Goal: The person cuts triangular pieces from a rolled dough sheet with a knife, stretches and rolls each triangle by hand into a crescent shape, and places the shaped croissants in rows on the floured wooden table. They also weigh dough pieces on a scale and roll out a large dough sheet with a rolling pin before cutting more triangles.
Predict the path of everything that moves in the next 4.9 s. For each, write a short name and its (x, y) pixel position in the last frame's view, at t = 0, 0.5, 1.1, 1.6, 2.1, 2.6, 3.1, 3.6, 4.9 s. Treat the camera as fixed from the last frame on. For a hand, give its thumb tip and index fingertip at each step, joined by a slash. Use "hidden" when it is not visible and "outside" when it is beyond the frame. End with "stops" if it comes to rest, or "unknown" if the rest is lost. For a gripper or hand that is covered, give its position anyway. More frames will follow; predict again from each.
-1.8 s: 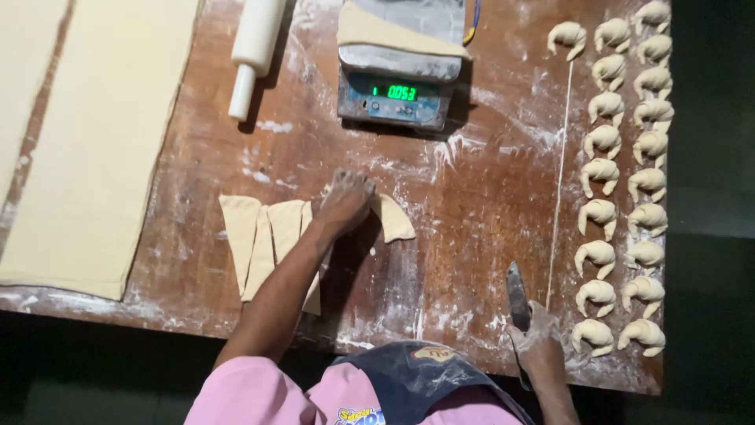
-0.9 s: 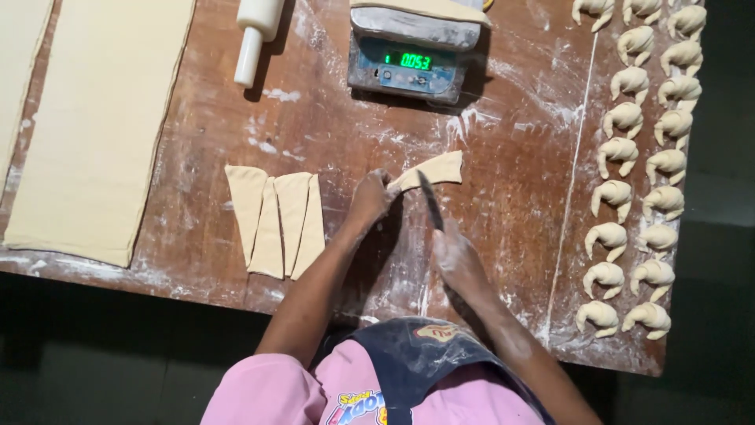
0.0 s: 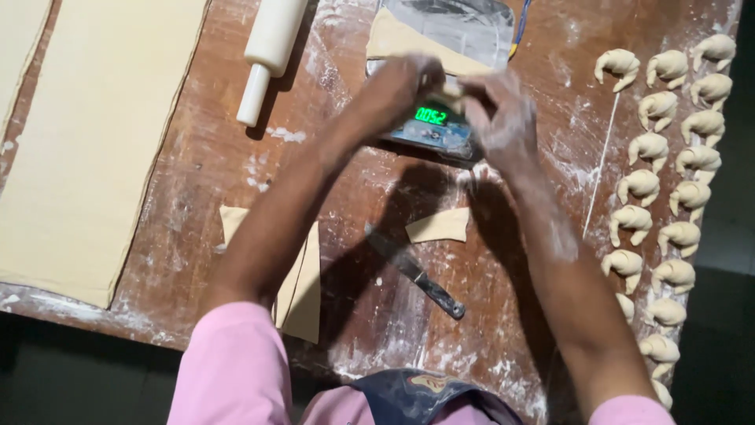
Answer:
knife with dark handle: (414, 273) (414, 273) (414, 273) (414, 273) (400, 283) (463, 273) (455, 295) (510, 359) (555, 372)
croissant dough triangle: (419, 45) (419, 45) (419, 45) (419, 45) (409, 65) (406, 62) (480, 151) (472, 259) (479, 254)
thin dough strip: (451, 90) (427, 43) (416, 47) (405, 51) (421, 60) hidden hidden hidden hidden
left hand: (427, 88)/(433, 86) (412, 52)/(409, 51) (390, 66)/(398, 32) (358, 31)/(358, 5) (387, 41)/(359, 34) (407, 32)/(398, 26) (530, 152)/(538, 133) (485, 324)/(491, 311) (492, 321)/(486, 303)
right hand: (465, 101)/(463, 84) (457, 64)/(440, 44) (442, 90)/(418, 44) (487, 71)/(483, 31) (423, 314)/(429, 284) (450, 301)/(454, 298) (460, 340)/(463, 331) (514, 398)/(523, 384) (531, 394)/(568, 382)

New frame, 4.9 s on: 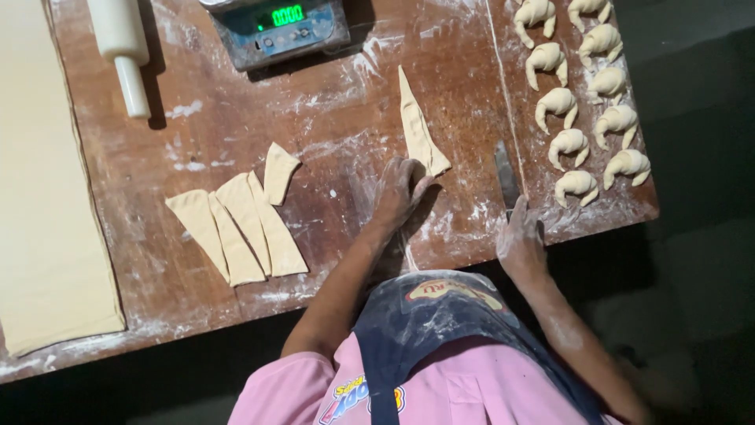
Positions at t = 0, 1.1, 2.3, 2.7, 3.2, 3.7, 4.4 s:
knife with dark handle: (510, 195) (514, 179) stops
croissant dough triangle: (418, 133) (418, 128) (418, 144) (417, 143) (416, 137) (416, 126) (408, 101)
left hand: (429, 179)/(417, 166) (415, 171)/(406, 166) (416, 194)/(399, 166) (428, 166)/(385, 123) (426, 168)/(387, 131) (426, 157)/(386, 120) (419, 128)/(366, 84)
right hand: (499, 226)/(526, 198) (441, 163)/(435, 150) (434, 189)/(429, 159) (422, 173)/(427, 118) (421, 174)/(432, 124) (421, 158)/(436, 116) (400, 121)/(432, 73)

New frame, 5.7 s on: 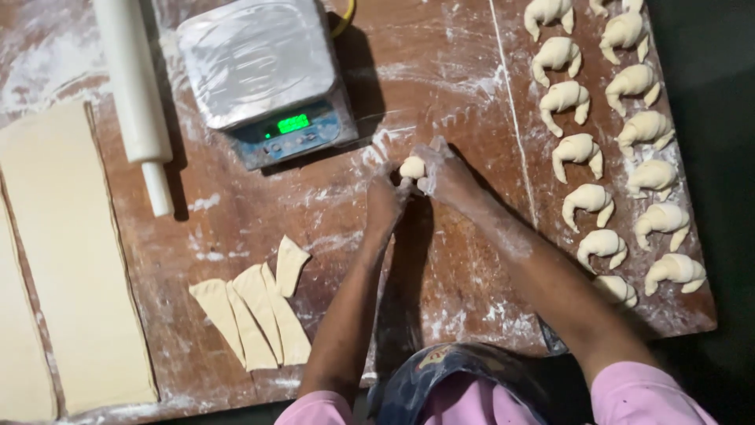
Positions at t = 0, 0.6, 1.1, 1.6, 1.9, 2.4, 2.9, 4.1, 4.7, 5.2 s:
knife with dark handle: (550, 336) (550, 336) (550, 336) (550, 336) (550, 336) (550, 336) (550, 336) hidden (513, 247) (511, 265)
croissant dough triangle: (412, 168) (494, 24) outside stops
croissant dough triangle: (216, 309) (216, 309) (216, 309) (216, 309) (216, 309) (157, 323) (35, 406) (72, 113) (19, 238) (19, 238)
flat dough scrap: (290, 264) (290, 264) (290, 264) (290, 264) (290, 264) (290, 264) (290, 264) (290, 264) (253, 250) (298, 243)
left hand: (408, 178)/(403, 165) (488, 38)/(477, 20) (450, 71)/(453, 48) (229, 308)/(210, 298) (166, 286)/(152, 271) (199, 269)/(190, 267) (125, 280)/(136, 281) (175, 42)/(166, 47) (270, 244)/(248, 227) (300, 235)/(291, 211)
right hand: (423, 179)/(414, 148) (500, 43)/(496, 32) (458, 61)/(466, 35) (409, 303)/(403, 282) (395, 315)/(389, 294) (401, 317)/(399, 296) (363, 311)/(360, 287) (294, 62)/(301, 64) (484, 280)/(503, 258) (496, 296)/(505, 282)

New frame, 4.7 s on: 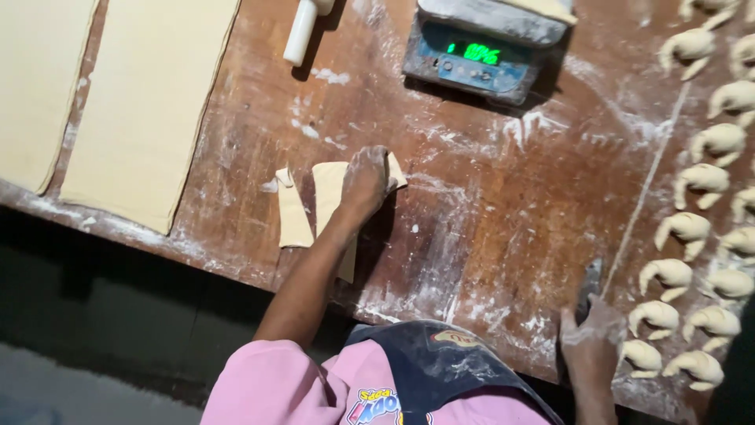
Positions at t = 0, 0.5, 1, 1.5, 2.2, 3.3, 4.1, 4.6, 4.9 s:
knife with dark handle: (589, 295) (583, 312) (444, 221) (424, 220) (417, 204) (417, 204) (411, 213) (450, 259) (520, 277)
croissant dough triangle: (537, 6) (537, 6) (537, 6) (537, 6) (537, 6) (537, 6) outside outside hidden
flat dough scrap: (394, 174) (452, 190) (431, 175) (430, 168) stops
small dough bit: hidden hidden (412, 188) (409, 190) outside outside outside hidden hidden
left hand: (394, 177)/(384, 151) (448, 184)/(447, 159) (409, 184)/(404, 175) (409, 187)/(410, 186) outside outside outside outside (547, 19)/outside
right hand: (565, 310)/(592, 300) (570, 328)/(582, 321) (447, 241)/(453, 232) (432, 241)/(437, 213) outside outside (416, 259)/(422, 223) (457, 295)/(463, 267) (516, 319)/(526, 297)

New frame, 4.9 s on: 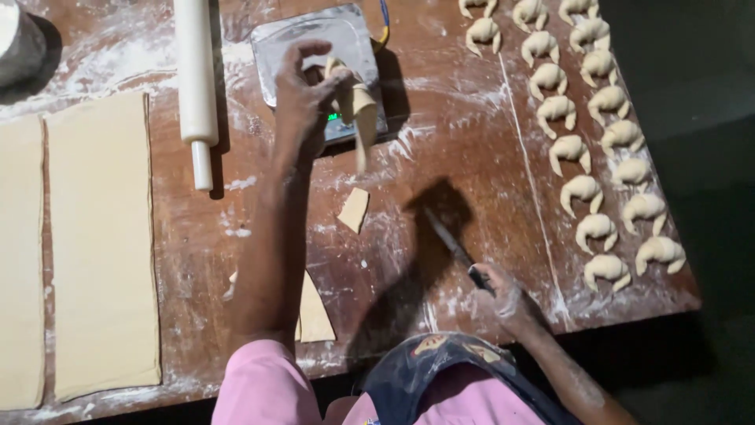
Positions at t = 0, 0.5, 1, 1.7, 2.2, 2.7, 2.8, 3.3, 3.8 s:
knife with dark handle: (459, 253) (522, 258) (474, 266) (492, 276) (511, 259) stops
croissant dough triangle: (361, 114) (442, 199) (447, 194) (441, 202) (431, 219) (429, 217) (429, 216) stops
left hand: (345, 72)/(329, 45) (438, 223)/(437, 218) (444, 227)/(442, 216) (442, 239)/(440, 233) (435, 262)/(427, 239) (423, 236)/(415, 235) (422, 237)/(416, 235) (411, 232)/(408, 229) (409, 237)/(409, 225)
right hand: (479, 290)/(476, 267) (509, 279)/(521, 266) (473, 291)/(476, 288) (494, 310)/(498, 304) (459, 264)/(463, 240) (450, 233)/(451, 227) (450, 235)/(450, 229) (449, 234)/(442, 220) (446, 231)/(445, 218)

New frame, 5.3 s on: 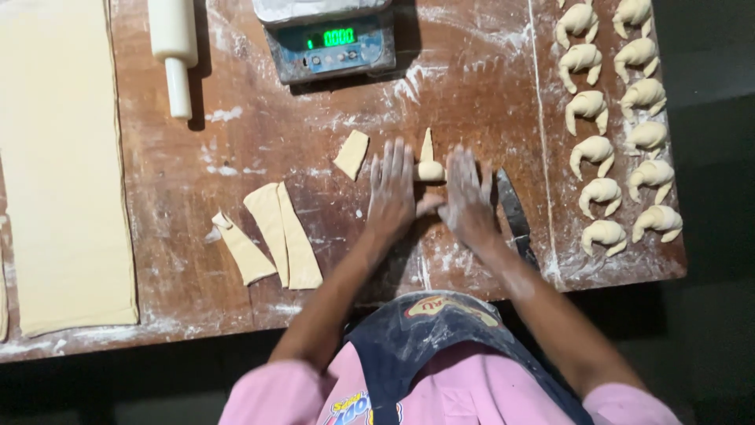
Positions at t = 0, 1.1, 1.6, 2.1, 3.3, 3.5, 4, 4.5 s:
croissant dough triangle: (428, 168) (426, 143) (425, 119) (431, 116) (555, 14) (538, 10) hidden hidden
left hand: (442, 203)/(403, 150) (437, 189)/(402, 140) (436, 148)/(398, 96) (413, 121)/(411, 112) (538, 46)/(525, 15) (502, 88)/(489, 52) (250, 186)/(241, 172) (259, 178)/(242, 164)
right hand: (439, 206)/(454, 157) (432, 178)/(457, 142) (428, 144)/(457, 102) (448, 128)/(453, 107) (542, 35)/outside (540, 69)/(561, 31) (486, 189)/(490, 172) (452, 218)/(457, 198)

